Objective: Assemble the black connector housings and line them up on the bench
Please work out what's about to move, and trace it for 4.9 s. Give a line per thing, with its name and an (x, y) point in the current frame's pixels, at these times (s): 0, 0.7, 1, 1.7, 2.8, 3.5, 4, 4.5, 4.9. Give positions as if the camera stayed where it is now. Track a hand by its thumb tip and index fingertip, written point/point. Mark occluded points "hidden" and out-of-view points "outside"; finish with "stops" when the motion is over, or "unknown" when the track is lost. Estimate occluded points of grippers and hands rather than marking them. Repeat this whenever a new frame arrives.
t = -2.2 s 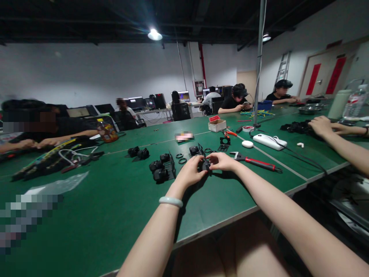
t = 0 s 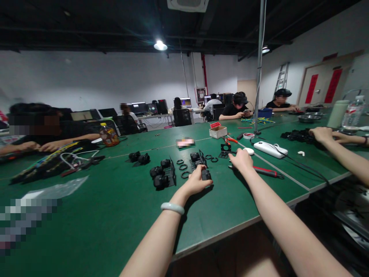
black square flange plate: (224, 155) (224, 155) (222, 153) (211, 169) (210, 173) (209, 175) (211, 178) stops
red-handled adjustable wrench: (258, 170) (257, 167) (250, 165) stops
right hand: (231, 154)/(238, 154) (233, 150)/(239, 150) (220, 155)/(222, 149) (214, 178)/(206, 162) (213, 181)/(208, 171) (213, 181)/(209, 171) (216, 185)/(210, 174) stops

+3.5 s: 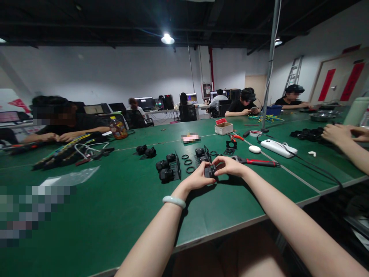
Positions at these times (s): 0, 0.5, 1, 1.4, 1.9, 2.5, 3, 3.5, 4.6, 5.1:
right hand: (217, 176)/(213, 166) (220, 180)/(215, 169) (220, 180)/(215, 168) (219, 181)/(216, 169) (219, 180)/(217, 169) (220, 181)/(218, 170) (219, 181)/(217, 169) (219, 181)/(217, 170) (218, 177)/(216, 171) (218, 174)/(217, 175)

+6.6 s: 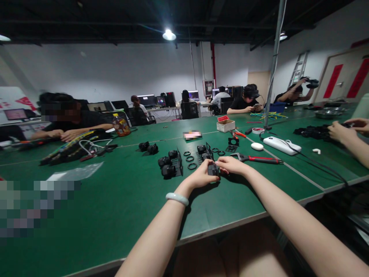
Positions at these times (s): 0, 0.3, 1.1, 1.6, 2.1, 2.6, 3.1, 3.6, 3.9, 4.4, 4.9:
right hand: (216, 163)/(220, 169) (216, 162)/(220, 168) (222, 178)/(216, 165) (222, 176)/(217, 165) (220, 172)/(217, 166) (218, 167)/(217, 170) (217, 166)/(217, 170) (218, 160)/(219, 169) (221, 173)/(217, 163) stops

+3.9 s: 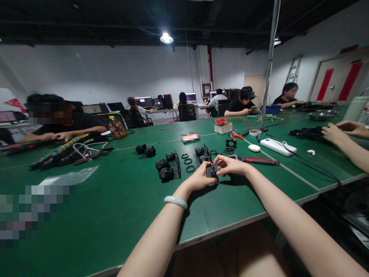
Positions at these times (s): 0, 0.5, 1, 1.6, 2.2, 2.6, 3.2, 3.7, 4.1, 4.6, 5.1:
right hand: (220, 175)/(216, 166) (221, 178)/(215, 166) (220, 176)/(215, 167) (219, 172)/(216, 170) (218, 169)/(217, 172) (217, 166)/(219, 173) (216, 166)/(219, 173) (219, 174)/(216, 165) (221, 179)/(215, 166) (220, 178)/(215, 167) (219, 175)/(215, 168)

